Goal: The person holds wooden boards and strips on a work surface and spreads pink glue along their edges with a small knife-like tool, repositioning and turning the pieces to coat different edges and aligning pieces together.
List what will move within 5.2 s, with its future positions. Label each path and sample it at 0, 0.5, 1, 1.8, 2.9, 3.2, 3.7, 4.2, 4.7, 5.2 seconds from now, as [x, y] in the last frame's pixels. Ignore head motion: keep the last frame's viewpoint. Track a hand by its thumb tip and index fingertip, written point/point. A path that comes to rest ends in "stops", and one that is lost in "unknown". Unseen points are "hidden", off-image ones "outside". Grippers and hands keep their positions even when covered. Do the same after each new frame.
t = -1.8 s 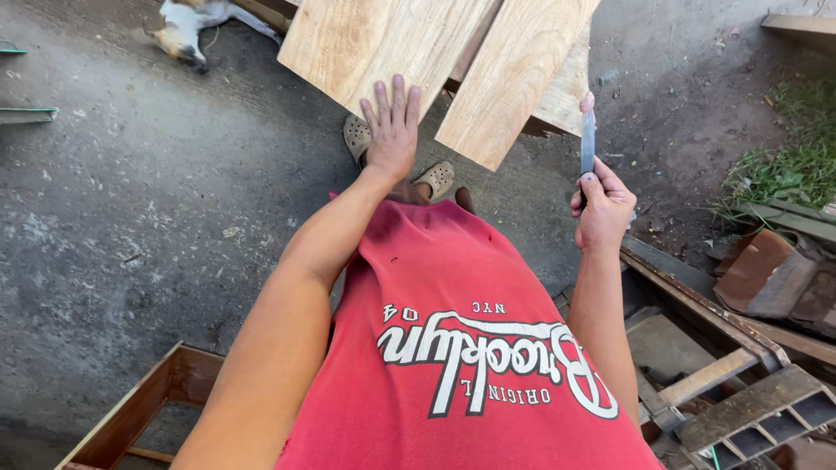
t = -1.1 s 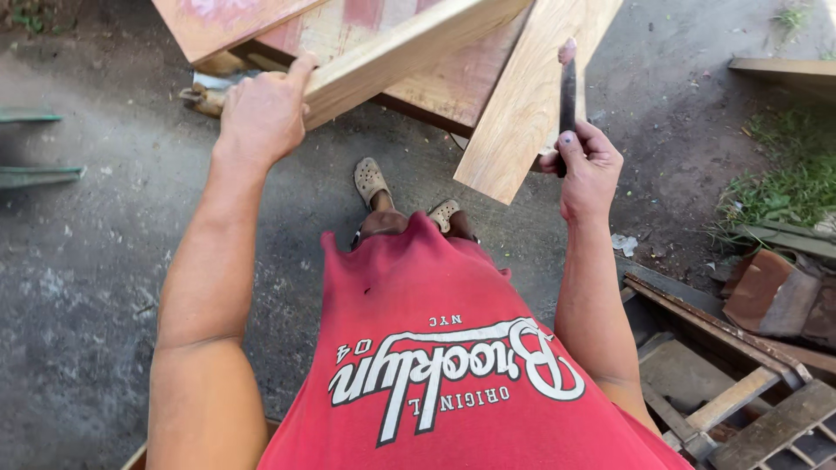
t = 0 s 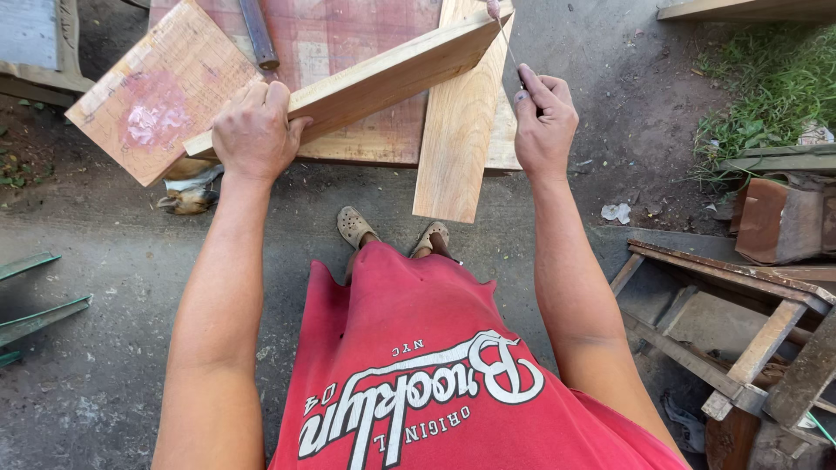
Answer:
small knife with dark handle: [513, 63] [522, 71] [537, 61] [532, 61] [493, 85] [513, 77] [502, 77] [479, 86] [529, 72] [476, 90]
right hand: [522, 93]/[523, 64] [535, 109]/[535, 76] [545, 94]/[548, 64] [544, 91]/[543, 60] [505, 122]/[504, 92] [525, 109]/[524, 80] [509, 96]/[507, 77] [489, 118]/[486, 90] [539, 101]/[538, 73] [494, 114]/[489, 93]

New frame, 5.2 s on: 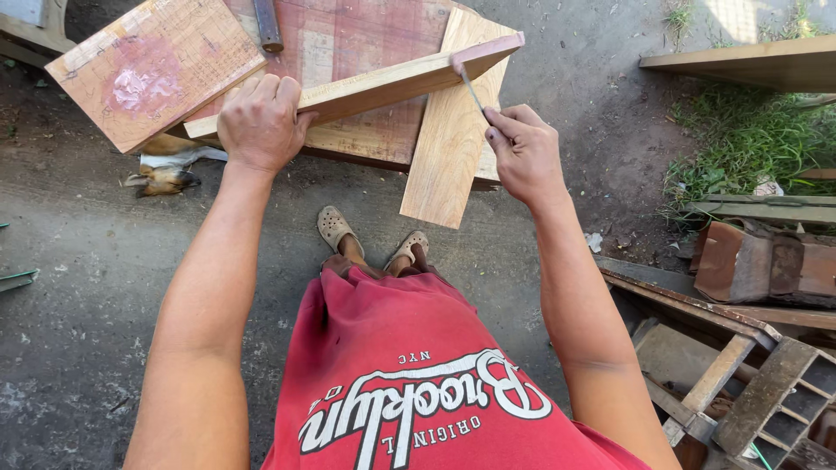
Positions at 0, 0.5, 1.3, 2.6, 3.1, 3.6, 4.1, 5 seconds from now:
small knife with dark handle: [479, 104] [487, 108] [461, 106] [435, 104] [434, 107] [415, 117] stops
left hand: [311, 116]/[289, 102] [311, 115]/[287, 106] [311, 115]/[285, 105] [313, 113]/[288, 97] [313, 113]/[290, 99] [315, 114]/[290, 98] [318, 113]/[295, 96] [325, 109]/[304, 94]
right hand: [494, 130]/[492, 109] [503, 141]/[499, 115] [472, 130]/[471, 112] [445, 143]/[439, 113] [447, 132]/[439, 114] [430, 154]/[420, 127] [428, 136]/[421, 118] [417, 138]/[413, 118]

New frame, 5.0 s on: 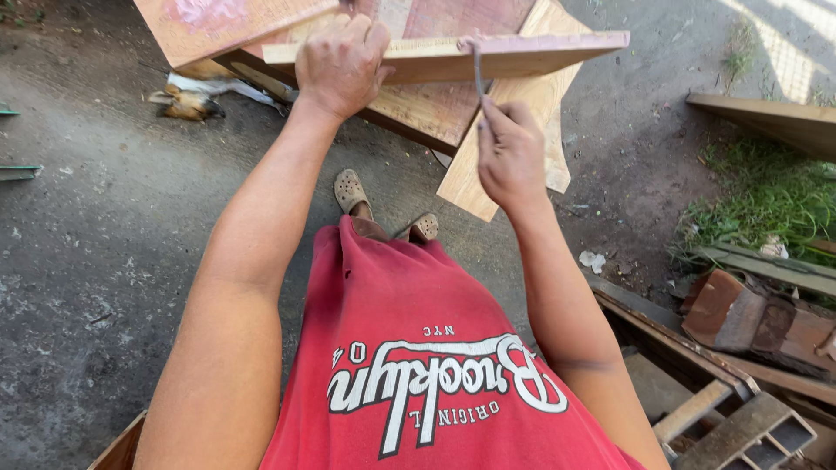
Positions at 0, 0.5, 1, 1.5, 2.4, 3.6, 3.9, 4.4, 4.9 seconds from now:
small knife with dark handle: [481, 91] [464, 94] [463, 92] [528, 87] [549, 91] [619, 88] [565, 95] [619, 99] [626, 99]
right hand: [481, 119]/[482, 97] [461, 136]/[464, 99] [467, 119]/[465, 95] [531, 119]/[537, 92] [548, 114]/[549, 95] [625, 107]/[629, 88] [573, 120]/[575, 102] [618, 122]/[625, 99] [622, 124]/[635, 101]

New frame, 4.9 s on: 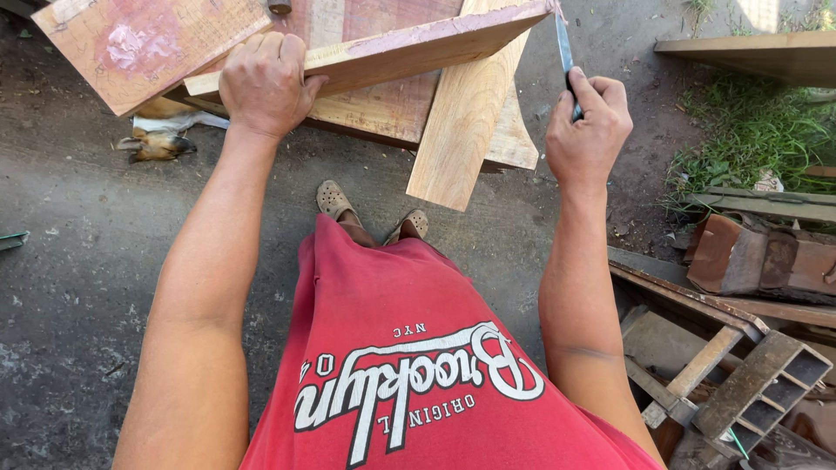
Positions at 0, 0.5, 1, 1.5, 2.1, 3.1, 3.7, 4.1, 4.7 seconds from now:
small knife with dark handle: [568, 65] [546, 56] [545, 65] [477, 79] [562, 66] [477, 87] [464, 79] [415, 95] [454, 95]
right hand: [569, 91]/[577, 66] [554, 84]/[557, 57] [552, 86]/[553, 66] [492, 102]/[490, 84] [569, 90]/[573, 68] [490, 110]/[488, 89] [474, 102]/[473, 83] [426, 124]/[423, 104] [467, 119]/[462, 102]

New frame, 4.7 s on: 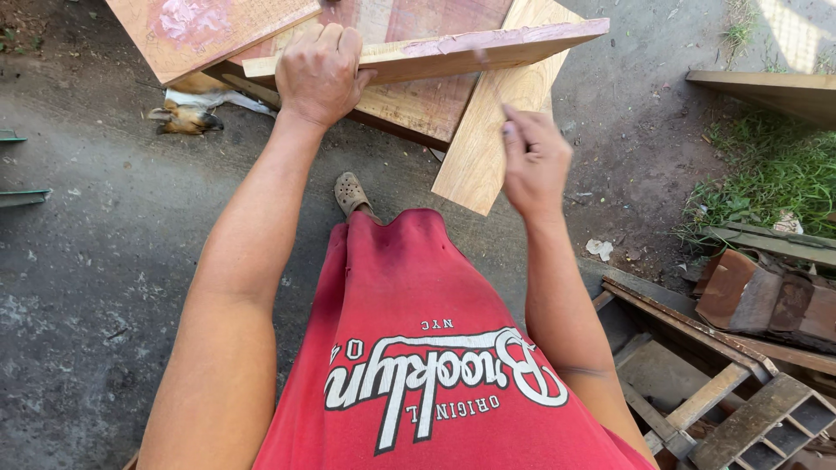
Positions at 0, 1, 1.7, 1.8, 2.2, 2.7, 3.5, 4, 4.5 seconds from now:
wide light wooden board: [426, 57] [448, 27] [441, 68] [441, 67] [422, 62] [418, 59] stops
small knife with dark handle: [500, 102] hidden [505, 115] [475, 122] [446, 100] [458, 106] [415, 110] [468, 107] [428, 97]
left hand: [368, 73]/[347, 52] [312, 36]/[314, 17] [307, 99]/[306, 89] [308, 99]/[304, 87] [312, 91]/[298, 70] [316, 87]/[300, 67] [319, 85]/[305, 66] [327, 82]/[312, 61] [332, 80]/[320, 62]

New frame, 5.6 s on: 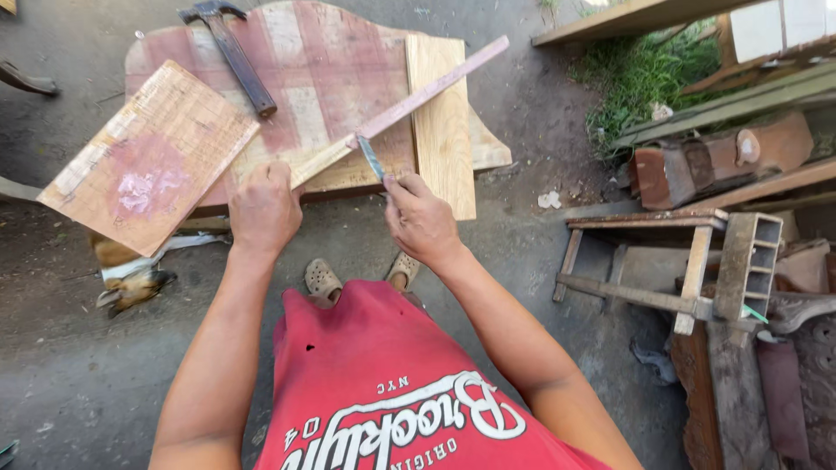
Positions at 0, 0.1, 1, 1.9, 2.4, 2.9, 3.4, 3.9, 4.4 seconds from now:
wide light wooden board: [383, 121] [383, 120] [386, 121] [377, 112] [362, 126] [361, 131] [363, 132] [383, 121] [380, 125]
small knife with dark handle: [380, 174] [369, 180] [421, 173] [408, 166] [410, 156] [390, 162] [407, 146] [398, 169] [406, 164]
left hand: [297, 188]/[286, 178] [297, 190]/[284, 180] [299, 190]/[283, 171] [289, 180]/[268, 159] [292, 181]/[267, 160] [296, 183]/[274, 165] [298, 185]/[276, 168] [299, 189]/[282, 172] [303, 191]/[286, 174]
right hand: [392, 200]/[385, 179] [380, 211]/[375, 187] [438, 190]/[426, 175] [413, 186]/[410, 174] [417, 177]/[411, 170] [397, 180]/[394, 163] [416, 172]/[415, 142] [414, 189]/[408, 172] [423, 183]/[416, 162]

